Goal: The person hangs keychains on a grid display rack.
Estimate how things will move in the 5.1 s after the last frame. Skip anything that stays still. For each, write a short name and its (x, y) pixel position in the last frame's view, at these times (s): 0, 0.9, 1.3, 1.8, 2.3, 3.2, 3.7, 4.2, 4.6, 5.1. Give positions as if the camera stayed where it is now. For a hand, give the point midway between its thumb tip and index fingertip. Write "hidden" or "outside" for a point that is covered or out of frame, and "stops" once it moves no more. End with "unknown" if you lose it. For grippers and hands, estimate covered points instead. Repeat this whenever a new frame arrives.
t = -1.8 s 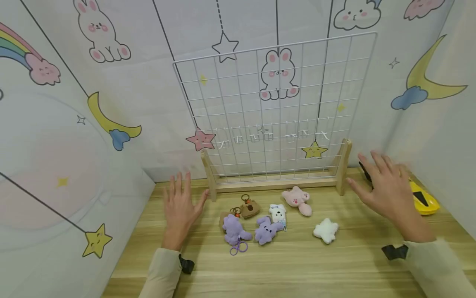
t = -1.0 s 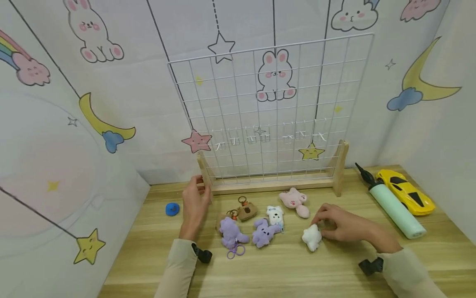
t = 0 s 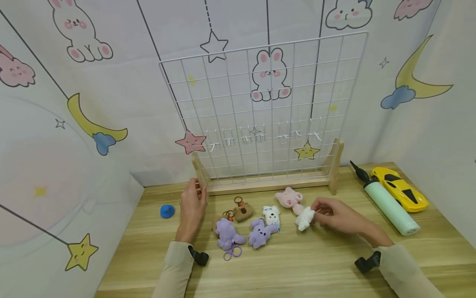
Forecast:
white plush dog keychain: (304, 219) (305, 208) (309, 196) (320, 170) (318, 163) (312, 151) stops
pink plush keychain: (289, 198) (289, 198) (289, 198) (289, 198) (289, 198) (289, 198) (289, 198) (288, 201) (299, 207) (302, 210)
right hand: (306, 213) (303, 202) (308, 185) (314, 155) (312, 147) (311, 161) (292, 192) (284, 201) (290, 203) (289, 209)

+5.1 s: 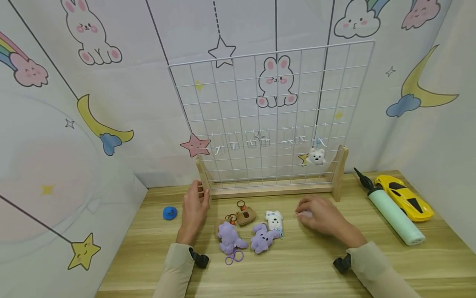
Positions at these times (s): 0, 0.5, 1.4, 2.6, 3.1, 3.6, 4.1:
pink plush keychain: (306, 215) (306, 214) (302, 200) (305, 181) (296, 165) stops
right hand: (292, 214) (293, 214) (302, 188) (305, 164) (300, 149) (297, 147) (290, 160)

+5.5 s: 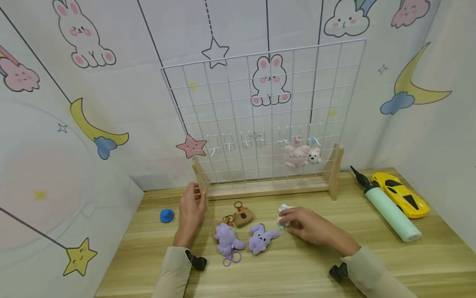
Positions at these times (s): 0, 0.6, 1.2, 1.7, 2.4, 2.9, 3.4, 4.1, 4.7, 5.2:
white plush dog keychain: (285, 214) (300, 221) (297, 210) (299, 202) (299, 189) (288, 175) (280, 162) (278, 158) stops
right hand: (278, 225) (287, 223) (288, 205) (293, 190) (298, 176) (289, 164) (284, 150) (277, 160) (259, 219) (256, 232)

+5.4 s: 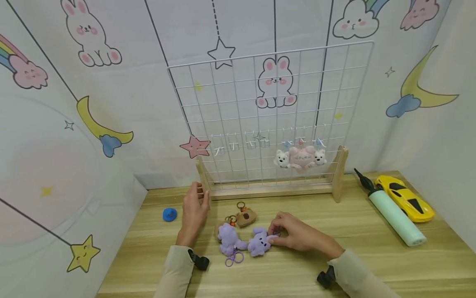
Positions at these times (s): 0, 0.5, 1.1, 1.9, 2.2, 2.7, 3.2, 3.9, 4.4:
purple plush bunny keychain: (259, 242) (259, 241) (268, 236) (276, 228) (280, 220) (274, 200) (265, 178) (266, 163) (269, 163)
right hand: (263, 237) (266, 237) (276, 237) (280, 212) (280, 202) (276, 184) (266, 160) (267, 144) (270, 156)

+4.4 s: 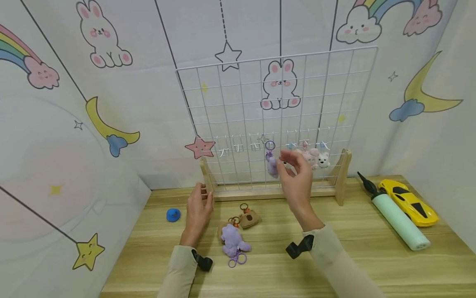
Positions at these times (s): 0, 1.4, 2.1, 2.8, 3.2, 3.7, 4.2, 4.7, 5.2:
brown capybara keychain: (249, 219) (266, 232) (273, 235) (277, 242) (276, 245) (280, 243) (268, 214) (262, 194) (256, 169)
right hand: (274, 157) (253, 227) (260, 229) (261, 225) (259, 233) (264, 224) (263, 198) (259, 171) (259, 153)

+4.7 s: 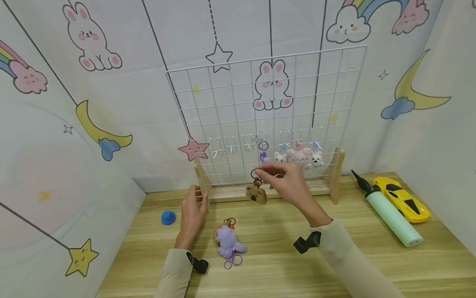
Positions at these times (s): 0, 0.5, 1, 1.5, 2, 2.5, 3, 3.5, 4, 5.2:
brown capybara keychain: (257, 195) (250, 170) (247, 167) stops
purple plush bunny keychain: (228, 241) (228, 241) (228, 241) (228, 241) (228, 241) (228, 241) (228, 242) (234, 238) (241, 235) (242, 237)
right hand: (252, 171) (252, 154) (249, 151) (249, 152) (255, 160) (246, 210) (232, 264) (247, 245) (255, 239) (256, 232)

